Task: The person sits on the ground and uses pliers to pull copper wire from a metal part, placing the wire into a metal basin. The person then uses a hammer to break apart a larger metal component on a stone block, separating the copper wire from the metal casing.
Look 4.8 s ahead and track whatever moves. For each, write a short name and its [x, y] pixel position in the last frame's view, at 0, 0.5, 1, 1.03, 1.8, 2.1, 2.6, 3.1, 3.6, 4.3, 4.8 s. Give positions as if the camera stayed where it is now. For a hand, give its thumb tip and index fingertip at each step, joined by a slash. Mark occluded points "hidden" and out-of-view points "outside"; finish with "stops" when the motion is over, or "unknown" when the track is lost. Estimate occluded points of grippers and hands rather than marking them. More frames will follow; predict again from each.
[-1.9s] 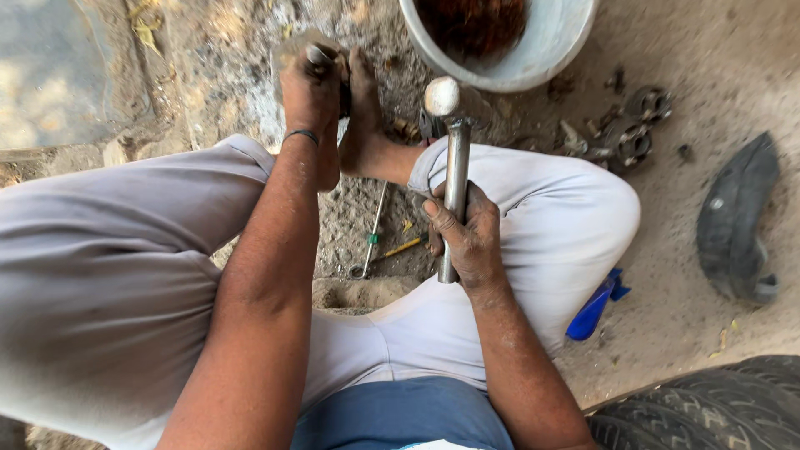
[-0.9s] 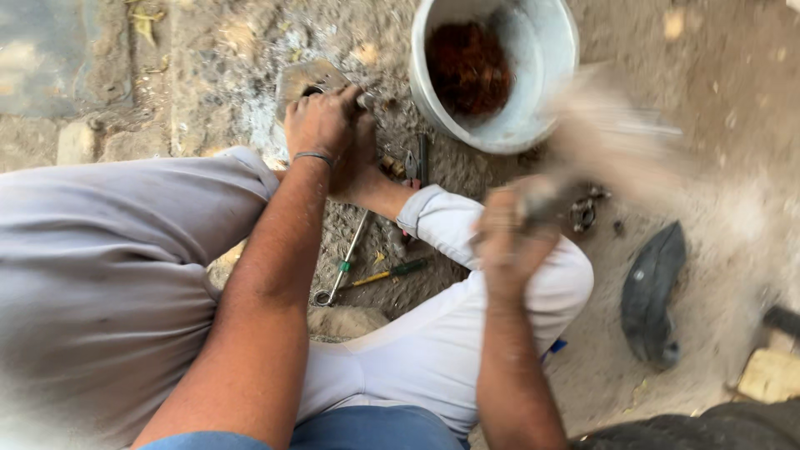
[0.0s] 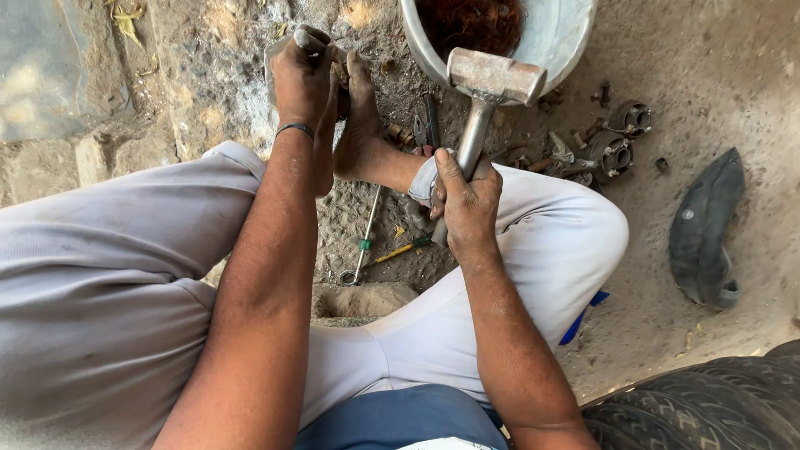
steel sledge hammer with metal handle: [482, 110] [472, 110] [472, 106] [473, 106] [474, 100] [475, 98] [559, 55] [393, 40] [475, 66] [468, 67] [559, 13]
steel chisel: [308, 42] [324, 56] [357, 43] [356, 44] [313, 28] [323, 37] [350, 22] [340, 24] [298, 4] [317, 20] [334, 14]
left hand: [332, 45]/[328, 45] [342, 62]/[334, 54] [356, 57]/[352, 48] [356, 55]/[352, 46] [330, 31]/[326, 32] [335, 44]/[328, 44] [352, 40]/[343, 28] [342, 40]/[341, 16] [325, 16]/[318, 17] [334, 31]/[325, 30] [345, 34]/[336, 22]
right hand: [442, 155]/[445, 170] [440, 159]/[441, 169] [758, 83]/[737, 91] [739, 82]/[721, 89] [433, 158]/[444, 167] [434, 157]/[445, 168] [494, 127]/[505, 141] [390, 94]/[405, 109] [425, 135]/[436, 148] [423, 138]/[428, 144] [480, 95]/[481, 115]

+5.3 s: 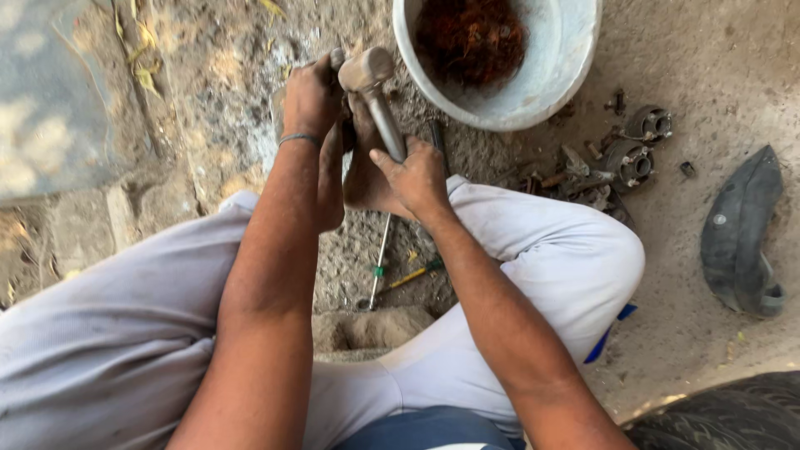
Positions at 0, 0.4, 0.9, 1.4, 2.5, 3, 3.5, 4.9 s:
steel sledge hammer with metal handle: [374, 93] [683, 48] [438, 82] [474, 120] [398, 99] [469, 109] [777, 112] [597, 154]
steel chisel: [335, 61] [357, 64] [337, 60] [334, 68] [337, 72] [322, 67] [353, 77] [352, 77]
left hand: [348, 76]/[342, 70] [356, 76]/[353, 63] [346, 72]/[338, 68] [347, 83]/[335, 80] [347, 82]/[337, 72] [340, 79]/[332, 76] [356, 92]/[353, 72] [354, 93]/[347, 73]
right hand: [378, 148]/[396, 151] outside/[616, 44] [422, 165]/[437, 166] [434, 174]/[444, 185] [393, 163]/[408, 167] [428, 172]/[439, 187] [617, 125]/[621, 140] [509, 161]/[522, 173]

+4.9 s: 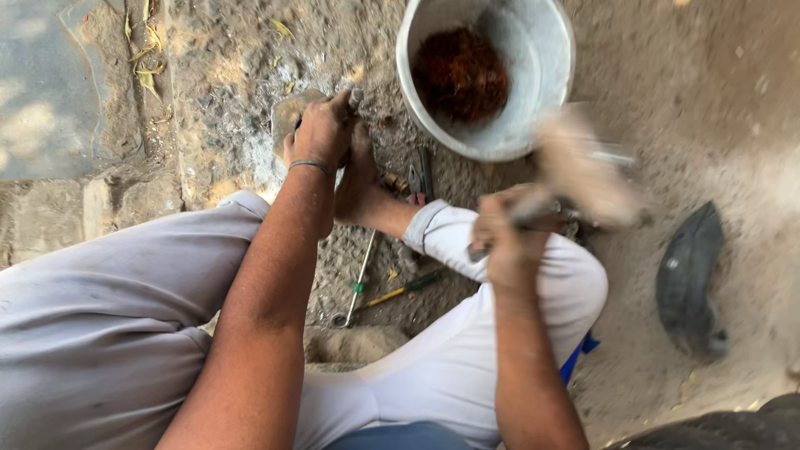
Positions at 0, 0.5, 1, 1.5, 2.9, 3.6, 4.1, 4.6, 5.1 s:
steel sledge hammer with metal handle: [569, 185] [445, 103] [488, 165] [682, 147] [470, 156] [454, 144] [442, 136] [465, 134] [640, 63]
steel chisel: [352, 101] [360, 107] [340, 95] [359, 106] [334, 87] [360, 86] [328, 81] [332, 79] [359, 82]
left hand: [353, 116]/[349, 98] [356, 121]/[356, 103] [350, 108]/[341, 104] [359, 120]/[358, 101] [344, 99]/[337, 89] [357, 99]/[363, 87] [339, 85]/[334, 78] [345, 93]/[334, 91] [359, 100]/[354, 89]
right hand: [494, 184]/[505, 196] [409, 141]/[427, 147] [434, 198]/[443, 214] [544, 161]/[555, 176] [426, 206]/[433, 218] [662, 84]/[654, 85] [413, 206]/[422, 209] [426, 196]/[434, 202] [665, 44]/[617, 50]

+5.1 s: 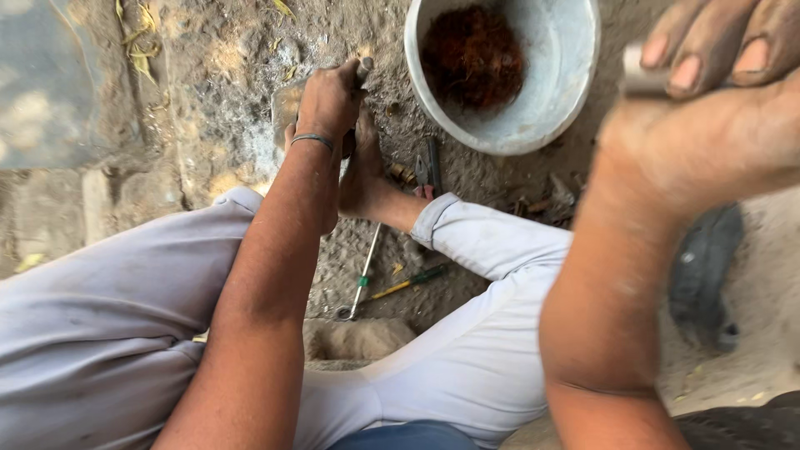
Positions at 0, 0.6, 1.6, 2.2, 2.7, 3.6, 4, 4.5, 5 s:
steel sledge hammer with metal handle: [669, 77] [454, 127] [482, 123] [605, 71] [465, 112] [721, 176] [407, 103] [710, 179] [460, 152]
steel chisel: [362, 71] [325, 63] [347, 50] [368, 55] [346, 55] [355, 94] [355, 95] [363, 97] [302, 72]
left hand: [363, 90]/[357, 79] [345, 73]/[335, 72] [353, 73]/[342, 61] [357, 75]/[358, 63] [353, 76]/[346, 64] [354, 109]/[356, 90] [359, 108]/[359, 96] [360, 115]/[361, 90] [331, 82]/[324, 76]
right hand: [699, 59]/[644, 61] [426, 200]/[435, 200] [442, 193]/[454, 202] [674, 7]/[650, 20] [432, 190]/[441, 195] [556, 180]/[570, 188] [402, 164]/[413, 172] [564, 103]/[546, 110] [427, 224]/[436, 223]

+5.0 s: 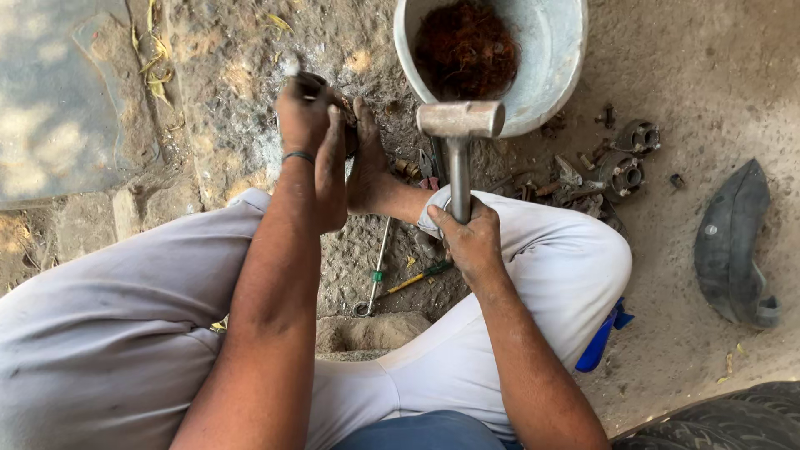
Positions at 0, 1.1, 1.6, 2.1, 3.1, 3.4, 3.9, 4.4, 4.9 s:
steel sledge hammer with metal handle: [459, 138] [562, 133] [400, 113] [436, 128] [526, 164] [719, 164] [445, 105] [626, 154] [489, 123]
steel chisel: [304, 79] [357, 102] [367, 101] [368, 101] [346, 94] [375, 97] [371, 101] [374, 101] [303, 81]
left hand: [332, 86]/[325, 81] [364, 112]/[361, 101] [365, 111]/[371, 91] [363, 118]/[367, 102] [355, 104]/[350, 96] [371, 109]/[375, 92] [369, 113]/[374, 90] [368, 111]/[368, 98] [331, 82]/[322, 78]
right hand: [433, 210]/[441, 210] [489, 176]/[502, 197] [412, 159]/[429, 163] [682, 80]/[658, 99] [462, 198]/[465, 216] [583, 163]/[578, 174] [420, 167]/[429, 179] [470, 123]/[480, 131] [439, 190]/[448, 206]

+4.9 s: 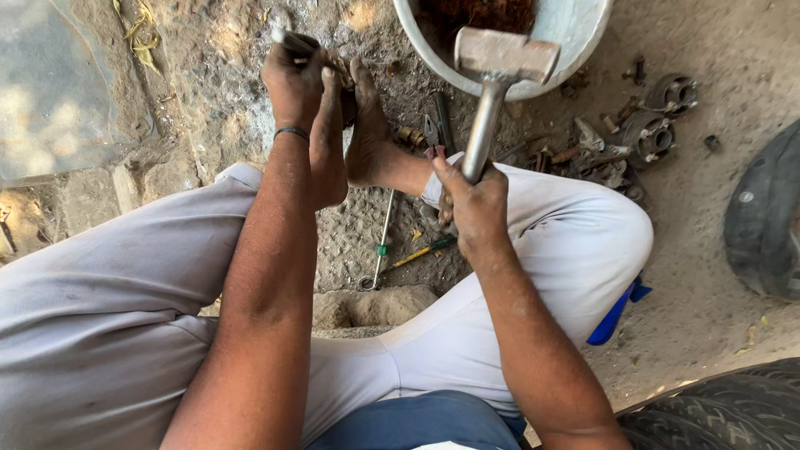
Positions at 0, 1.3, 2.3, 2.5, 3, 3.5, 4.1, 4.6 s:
steel sledge hammer with metal handle: [495, 85] [508, 75] [704, 107] [569, 133] [540, 55] [601, 76] [391, 80] [568, 124]
steel chisel: [294, 42] [349, 49] [364, 73] [368, 72] [305, 50] [346, 62] [353, 65] [373, 65]
left hand: [325, 42]/[315, 38] [357, 67]/[350, 53] [369, 86]/[360, 68] [367, 88]/[357, 69] [335, 55]/[331, 55] [354, 71]/[348, 59] [364, 74]/[363, 60] [366, 84]/[362, 65]
right hand: [441, 162]/[451, 178] [452, 160]/[466, 174] [569, 85]/[560, 90] [445, 115]/[444, 122] [445, 130]/[454, 156] [481, 125]/[485, 151] [396, 148]/[411, 150] [441, 114]/[460, 111]

